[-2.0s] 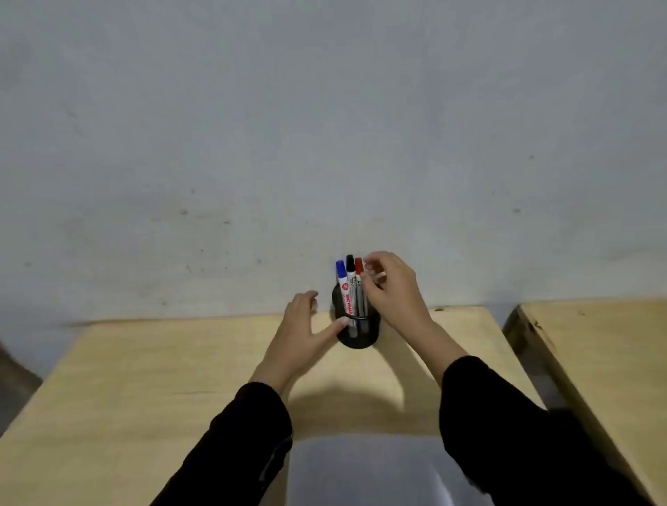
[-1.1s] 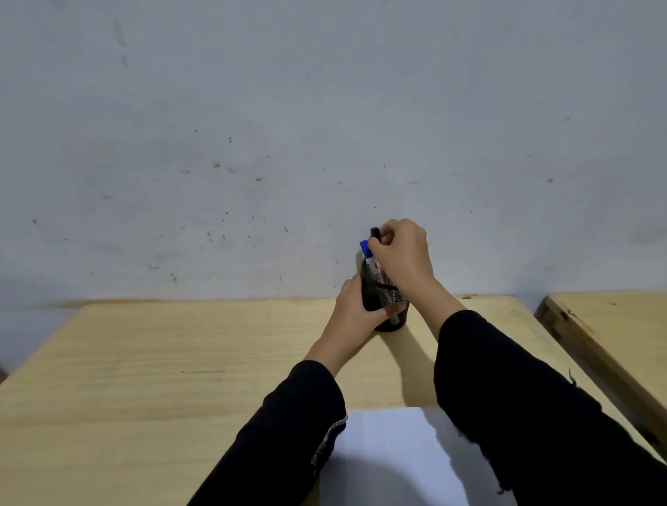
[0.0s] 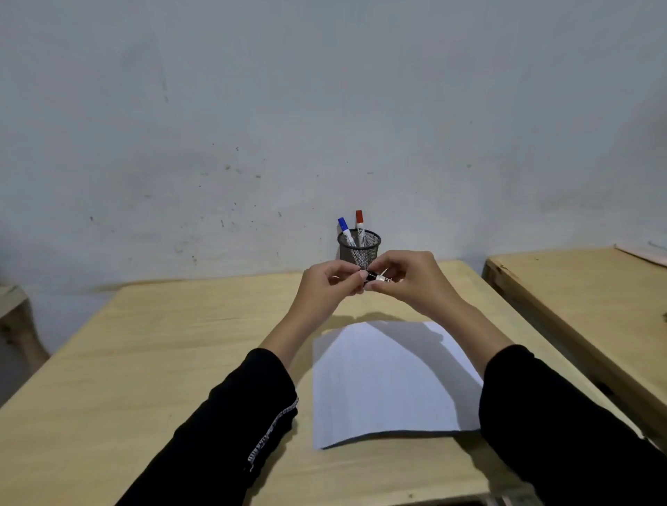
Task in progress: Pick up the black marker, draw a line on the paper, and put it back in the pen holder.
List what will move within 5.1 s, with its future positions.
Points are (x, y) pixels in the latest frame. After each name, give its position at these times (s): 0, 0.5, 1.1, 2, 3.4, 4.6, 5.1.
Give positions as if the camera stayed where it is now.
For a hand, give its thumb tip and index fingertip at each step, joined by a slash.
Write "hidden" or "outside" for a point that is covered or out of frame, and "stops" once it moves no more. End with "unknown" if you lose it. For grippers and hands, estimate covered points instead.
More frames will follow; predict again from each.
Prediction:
black marker: (384, 279) (370, 283) (371, 277) (392, 272) (342, 305) (373, 294) (379, 288)
black marker cap: (370, 275) (326, 280) (326, 283) (282, 328) stops
left hand: (363, 275)/(364, 275) (321, 281)/(321, 281) (318, 289)/(324, 281) (293, 329)/(281, 319) (327, 391)/(320, 351) (328, 390)/(323, 355) (286, 327)/(289, 324)
right hand: (365, 287)/(368, 275) (385, 288)/(385, 278) (344, 276)/(343, 274) (362, 274)/(360, 272) (314, 321)/(323, 322) (344, 294)/(343, 294) (349, 287)/(349, 286)

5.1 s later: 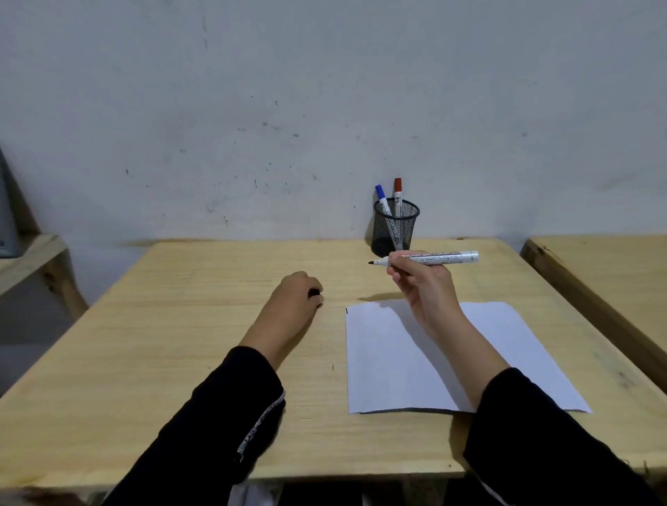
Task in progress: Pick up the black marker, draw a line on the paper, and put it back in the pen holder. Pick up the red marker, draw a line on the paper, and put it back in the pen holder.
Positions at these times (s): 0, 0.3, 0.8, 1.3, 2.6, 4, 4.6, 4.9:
black marker: (425, 259) (428, 265) (434, 262) (435, 206) (394, 199) (380, 211) stops
red marker: (398, 210) (398, 210) (398, 210) (398, 210) hidden (402, 212) (418, 183) (425, 225)
black marker cap: (314, 293) (354, 262) (380, 268) (383, 209) (397, 177) (381, 185) stops
red marker cap: (397, 185) (397, 185) (397, 185) (397, 185) hidden (401, 186) (427, 153) (421, 194)
left hand: (320, 293)/(322, 291) (350, 264)/(352, 259) (376, 271)/(378, 265) (379, 209)/(384, 203) (408, 237)/(392, 214) (403, 237)/(386, 215) (400, 239)/(393, 226) (389, 216)/(381, 210)
right hand: (391, 256)/(391, 255) (394, 260)/(393, 258) (394, 261)/(397, 261) (437, 199)/(441, 195) (389, 201)/(393, 199) (396, 202)/(399, 200) (416, 171)/(418, 162) (419, 215)/(415, 200)

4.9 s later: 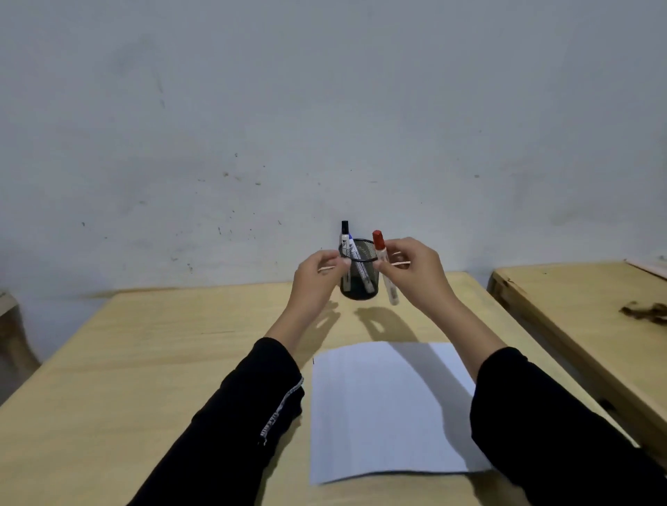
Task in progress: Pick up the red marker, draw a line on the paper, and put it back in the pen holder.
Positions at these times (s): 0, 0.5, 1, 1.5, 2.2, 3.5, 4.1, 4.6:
red marker: (386, 268) (364, 299) (370, 306) (374, 299) (385, 300) (349, 325) (350, 324) (369, 319)
red marker cap: (378, 240) (350, 293) (324, 301) (331, 304) (276, 346) (281, 351) stops
left hand: (350, 261)/(342, 256) (343, 288)/(345, 286) (316, 299)/(318, 295) (325, 307)/(327, 298) (279, 349)/(281, 351) (334, 410)/(327, 371) stops
right hand: (377, 260)/(373, 246) (362, 307)/(354, 298) (376, 309)/(381, 302) (349, 292)/(349, 291) (354, 299)/(355, 297) (321, 336)/(330, 334) (323, 341)/(329, 339) (341, 320)/(340, 322)

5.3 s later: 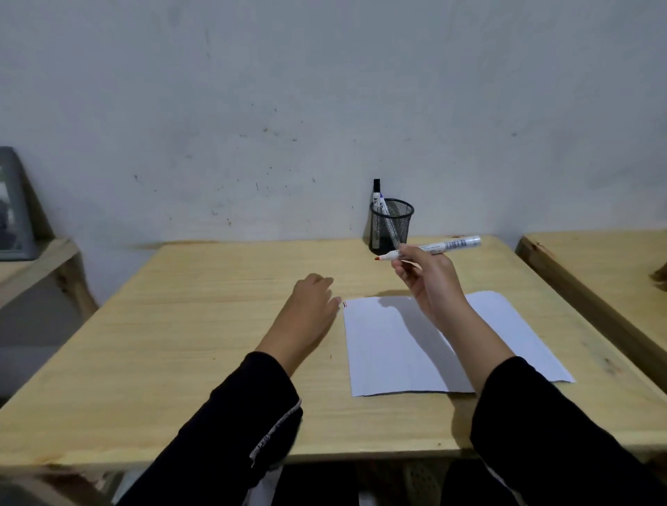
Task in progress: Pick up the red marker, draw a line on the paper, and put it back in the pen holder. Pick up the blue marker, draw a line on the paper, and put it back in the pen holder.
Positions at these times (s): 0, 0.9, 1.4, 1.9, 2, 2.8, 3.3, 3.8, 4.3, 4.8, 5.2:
red marker: (429, 248) (431, 245) (424, 247) (420, 248) (407, 234) (419, 206) (418, 171) (398, 205) (393, 211) (384, 210) (384, 210)
red marker cap: hidden (377, 253) (374, 257) (370, 250) (359, 235) (414, 163) (429, 141) (400, 178) (389, 186) (376, 191) (376, 191)
left hand: (335, 294)/(331, 283) (372, 250)/(375, 244) (370, 252)/(370, 248) (366, 244)/(366, 241) (355, 229)/(355, 226) (421, 165)/(419, 155) (393, 221)/(378, 215) (401, 236)/(387, 217) stops
right hand: (399, 247)/(398, 250) (398, 243)/(395, 245) (390, 247)/(389, 247) (389, 245)/(389, 243) (412, 229)/(414, 226) (410, 212)/(413, 204) (409, 175)/(413, 173) (399, 203)/(398, 201) (397, 202)/(398, 202) (390, 208)/(387, 206) (386, 211)/(386, 212)

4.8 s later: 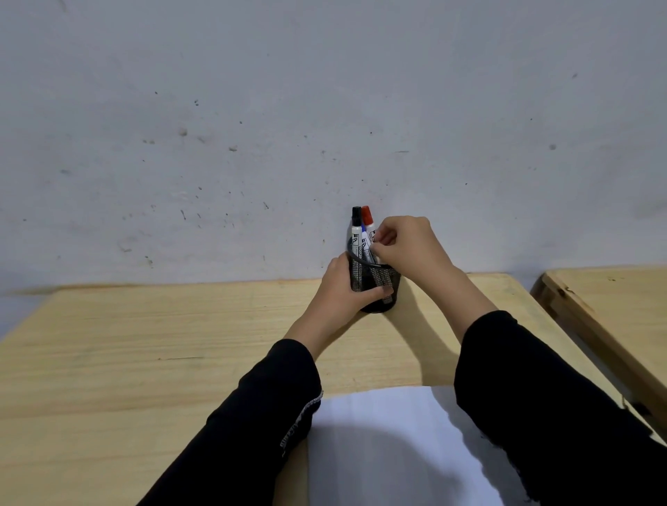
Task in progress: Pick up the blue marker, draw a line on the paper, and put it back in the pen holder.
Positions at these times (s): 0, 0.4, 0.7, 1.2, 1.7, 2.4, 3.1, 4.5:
blue marker: (371, 255) (367, 253) (367, 252) (408, 201) (359, 335) (373, 379) (404, 392) (372, 389)
blue marker cap: hidden (351, 221) (352, 221) (417, 158) (334, 294) (298, 353) (313, 360) (271, 392)
left hand: (392, 287)/(370, 259) (389, 292)/(369, 261) (392, 291)/(370, 260) (375, 285)/(367, 273) (330, 270)/(343, 271) (290, 345)/(300, 348) (303, 348)/(316, 367) outside/(323, 436)
right hand: (376, 246)/(373, 244) (370, 251)/(371, 250) (367, 251)/(371, 250) (404, 196)/(414, 188) (359, 328)/(356, 320) (394, 369)/(399, 360) (336, 376)/(340, 366) (327, 393)/(334, 396)

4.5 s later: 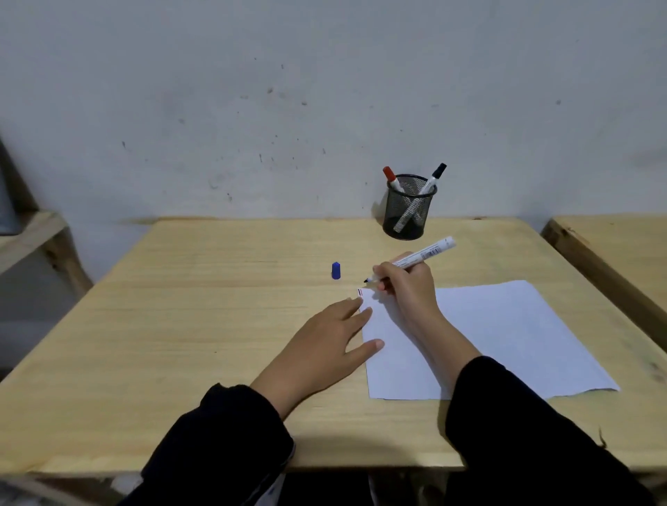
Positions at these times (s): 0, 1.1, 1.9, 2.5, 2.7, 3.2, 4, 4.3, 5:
blue marker: (411, 260) (400, 262) (451, 242) (476, 236) (477, 236) (480, 235) (431, 182) (460, 150) (412, 176)
blue marker cap: (336, 270) (336, 270) (366, 249) (395, 228) (406, 232) (415, 233) (438, 124) (489, 105) (419, 149)
left hand: (380, 336)/(373, 300) (380, 338)/(374, 303) (361, 276)/(361, 260) (391, 230)/(394, 223) (398, 233)/(402, 226) (420, 235)/(424, 226) (438, 127)/(433, 119) (412, 181)/(392, 196) (419, 212)/(407, 181)
right hand: (376, 271)/(382, 271) (371, 276)/(377, 277) (410, 237)/(413, 238) (431, 227)/(437, 228) (432, 228)/(438, 227) (434, 226)/(444, 230) (423, 210)/(425, 198) (441, 175)/(441, 162) (402, 177)/(408, 172)

